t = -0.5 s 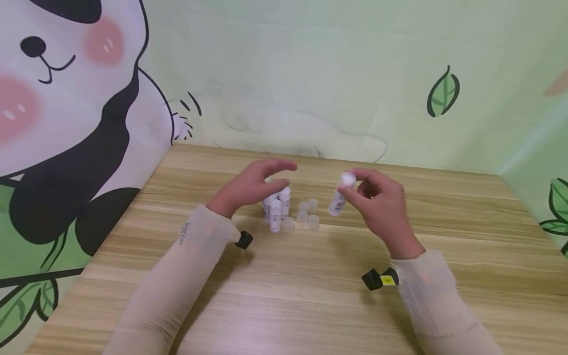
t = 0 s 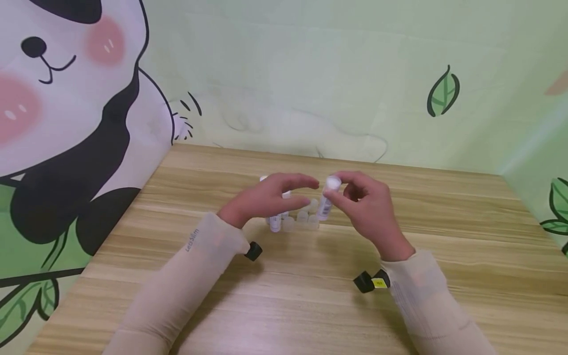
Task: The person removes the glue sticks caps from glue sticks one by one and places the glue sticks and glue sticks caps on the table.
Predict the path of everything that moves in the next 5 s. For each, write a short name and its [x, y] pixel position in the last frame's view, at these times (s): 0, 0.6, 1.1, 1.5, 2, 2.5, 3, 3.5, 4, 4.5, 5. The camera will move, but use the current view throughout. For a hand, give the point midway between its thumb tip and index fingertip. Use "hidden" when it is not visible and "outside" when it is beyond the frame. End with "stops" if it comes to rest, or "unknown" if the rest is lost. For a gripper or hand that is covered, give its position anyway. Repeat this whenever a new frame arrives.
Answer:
white glue stick: [328, 202] [319, 205] [319, 207] [320, 213] [321, 218] [318, 218] [313, 217] [294, 195] [279, 187] [260, 175] [255, 175]
translucent glue stick cap: [333, 184] [323, 189] [324, 190] [325, 194] [326, 200] [324, 197] [325, 194] [331, 190] [330, 189] [330, 191] [330, 194]
left hand: [310, 192] [321, 205] [320, 207] [322, 213] [322, 220] [319, 220] [317, 218] [299, 202] [282, 193] [266, 181] [262, 178]
right hand: [321, 186] [313, 190] [311, 190] [312, 196] [311, 201] [311, 198] [311, 194] [318, 189] stops

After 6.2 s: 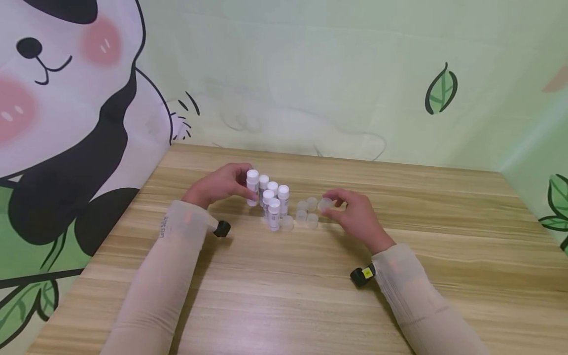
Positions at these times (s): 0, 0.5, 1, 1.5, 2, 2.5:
white glue stick: [253, 187] [254, 194] [256, 197] [257, 199] stops
translucent glue stick cap: [326, 205] [325, 211] [324, 216] [325, 221] stops
left hand: [256, 190] [256, 196] [258, 199] [258, 200] [263, 201] [264, 201]
right hand: [316, 202] [316, 208] [315, 214] [315, 218] stops

